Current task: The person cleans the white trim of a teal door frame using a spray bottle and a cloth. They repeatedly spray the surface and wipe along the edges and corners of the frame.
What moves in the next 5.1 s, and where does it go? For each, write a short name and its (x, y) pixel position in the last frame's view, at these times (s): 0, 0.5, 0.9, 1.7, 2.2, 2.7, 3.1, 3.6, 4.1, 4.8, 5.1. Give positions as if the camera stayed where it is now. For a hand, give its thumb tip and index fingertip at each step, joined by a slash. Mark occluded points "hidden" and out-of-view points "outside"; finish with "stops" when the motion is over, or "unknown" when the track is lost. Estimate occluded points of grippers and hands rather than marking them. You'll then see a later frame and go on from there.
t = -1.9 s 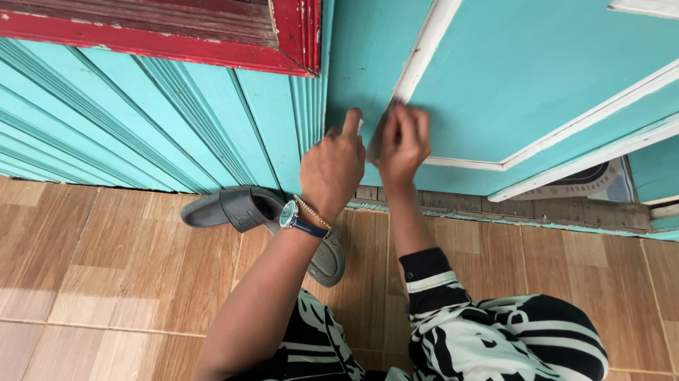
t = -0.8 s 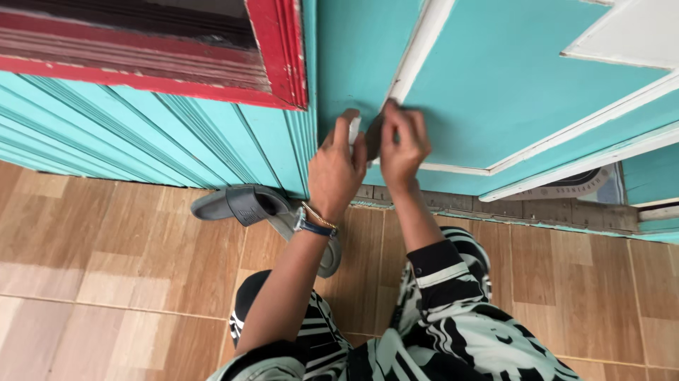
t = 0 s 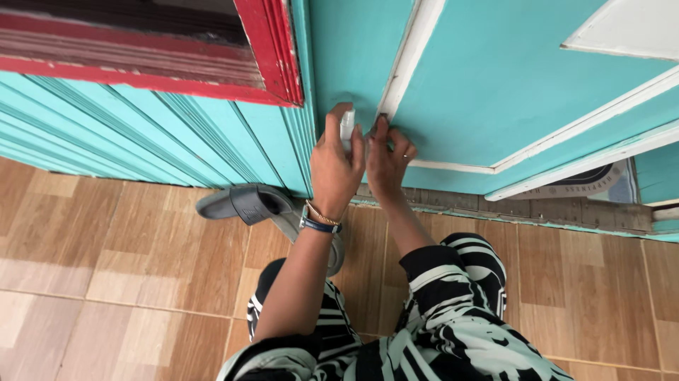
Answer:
grey cloth: (373, 132) (370, 136) (372, 129) (383, 110) (384, 114) (380, 126) (386, 111) (383, 118) (379, 121) (380, 114) (370, 130)
right hand: (370, 136)/(380, 119) (380, 132)/(380, 115) (387, 111)/(387, 99) (402, 91)/(407, 84) (401, 96)/(407, 91) (394, 106)/(398, 103) (405, 92)/(409, 87) (399, 100)/(403, 93) (396, 99)/(395, 94) (402, 95)/(404, 82) (382, 112)/(384, 110)

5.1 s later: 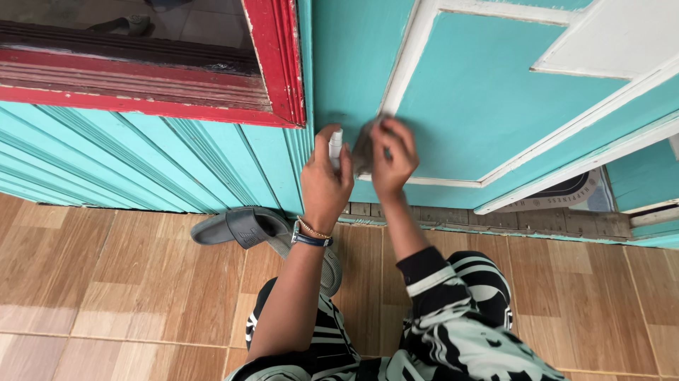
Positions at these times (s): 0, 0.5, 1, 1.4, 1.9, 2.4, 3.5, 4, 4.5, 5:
grey cloth: (365, 145) (366, 141) (367, 135) (374, 120) (371, 133) (372, 123) (376, 132) (379, 111) (384, 113) (377, 114)
right hand: (375, 128)/(377, 126) (379, 131)/(377, 130) (365, 136)/(381, 118) (374, 130)/(383, 111) (371, 140)/(385, 118) (369, 132)/(389, 106) (391, 120)/(395, 97) (387, 117)/(397, 87) (401, 116)/(398, 86) (394, 116)/(391, 86)

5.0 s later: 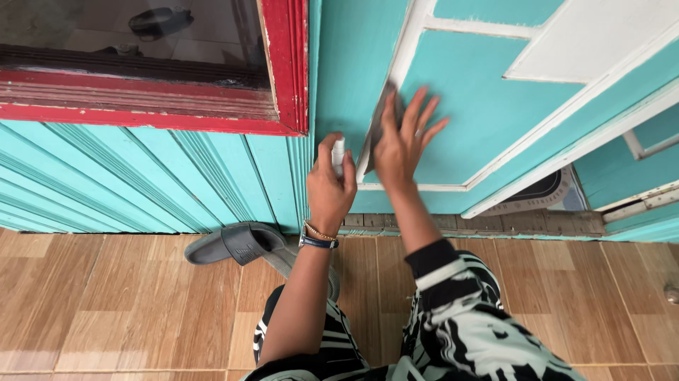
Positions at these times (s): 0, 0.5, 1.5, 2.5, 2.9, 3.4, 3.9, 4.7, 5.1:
grey cloth: (378, 121) (385, 116) (388, 101) (393, 85) (386, 106) (377, 123) (375, 133) (373, 124) (370, 138)
right hand: (393, 122)/(389, 94) (402, 122)/(394, 90) (402, 102)/(403, 71) (411, 94)/(413, 52) (401, 114)/(396, 79) (386, 129)/(389, 99) (385, 131)/(382, 111) (389, 104)/(390, 93) (383, 123)/(379, 113)

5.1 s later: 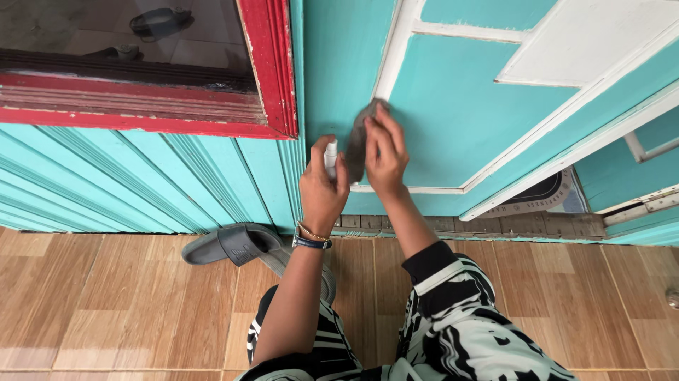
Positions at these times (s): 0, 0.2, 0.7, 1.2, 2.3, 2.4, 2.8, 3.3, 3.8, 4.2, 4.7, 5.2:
small white spray bottle: (331, 157) (334, 158) (333, 159) (332, 157) (337, 167) (339, 166) (336, 166) (336, 169) (338, 170) stops
grey cloth: (360, 138) (366, 100) (364, 93) (362, 115) (366, 182) (375, 185) (419, 73) (393, 38) (401, 5) (384, 56) (385, 59) (394, 40)
left hand: (339, 152)/(329, 135) (343, 156)/(333, 138) (343, 155)/(333, 136) (342, 154)/(331, 138) (354, 161)/(350, 154) (356, 160)/(352, 153) (348, 160)/(346, 151) (348, 161)/(346, 154) (350, 163)/(348, 155) (351, 164)/(348, 156) stops
right hand: (372, 123)/(367, 113) (390, 74)/(384, 68) (388, 67)/(383, 52) (382, 98)/(378, 85) (375, 181)/(366, 167) (383, 174)/(375, 163) (419, 71)/(432, 65) (394, 60)/(405, 20) (404, 41)/outside (398, 85)/(395, 36) (385, 91)/(397, 41) (395, 72)/(403, 24)

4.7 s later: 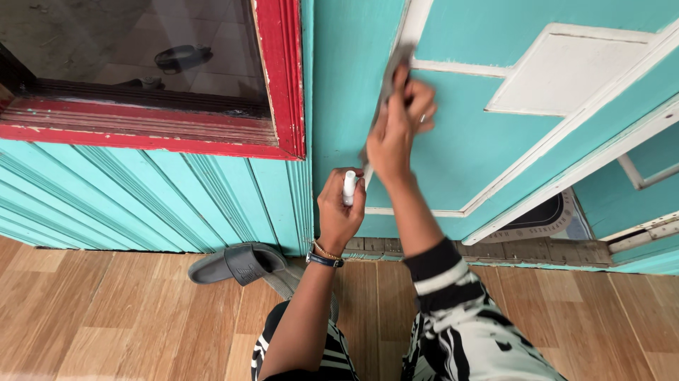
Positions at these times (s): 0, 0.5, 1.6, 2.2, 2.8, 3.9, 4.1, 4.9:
small white spray bottle: (349, 186) (348, 187) (344, 184) (350, 184) (358, 181) (386, 148) (395, 150) (396, 163)
grey cloth: (388, 85) (396, 69) (408, 39) (389, 97) (377, 123) (394, 116) (404, 122) (416, 101)
left hand: (360, 180)/(358, 172) (359, 180)/(358, 174) (356, 177)/(354, 172) (359, 179)/(357, 171) (360, 189)/(358, 172) (366, 148)/(361, 148) (378, 151)/(372, 140) (377, 166)/(380, 153)
right hand: (389, 113)/(399, 69) (398, 96)/(404, 55) (403, 76)/(421, 36) (385, 118)/(398, 85) (384, 136)/(386, 107) (393, 142)/(405, 102) (403, 139)/(413, 107) (428, 110)/(428, 71)

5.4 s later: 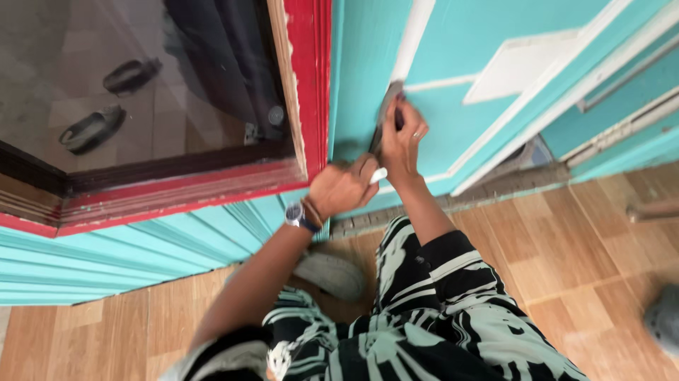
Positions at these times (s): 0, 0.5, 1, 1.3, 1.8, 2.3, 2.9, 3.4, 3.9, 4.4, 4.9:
small white spray bottle: (378, 176) (374, 164) (371, 164) (368, 164) (369, 165) (367, 161) (369, 164) (371, 163) (370, 164) (378, 159) (396, 106)
grey cloth: (386, 111) (388, 80) (394, 53) (382, 91) (386, 89) (392, 73) (390, 69) (385, 75) (381, 84) (385, 73) (389, 43)
left hand: (377, 183)/(368, 166) (376, 165)/(366, 157) (377, 166)/(367, 158) (377, 165)/(367, 160) (375, 166)/(368, 162) (374, 167)/(354, 136) (374, 171)/(360, 157) (375, 171)/(363, 157) (374, 174)/(361, 160) (380, 165)/(366, 155) (398, 113)/(380, 95)
right hand: (390, 126)/(392, 97) (396, 106)/(396, 62) (399, 95)/(403, 44) (388, 113)/(389, 71) (393, 106)/(394, 67) (399, 98)/(402, 50) (398, 101)/(400, 52) (399, 98)/(394, 62) (391, 109)/(389, 68) (398, 96)/(392, 57) (388, 72)/(396, 36)

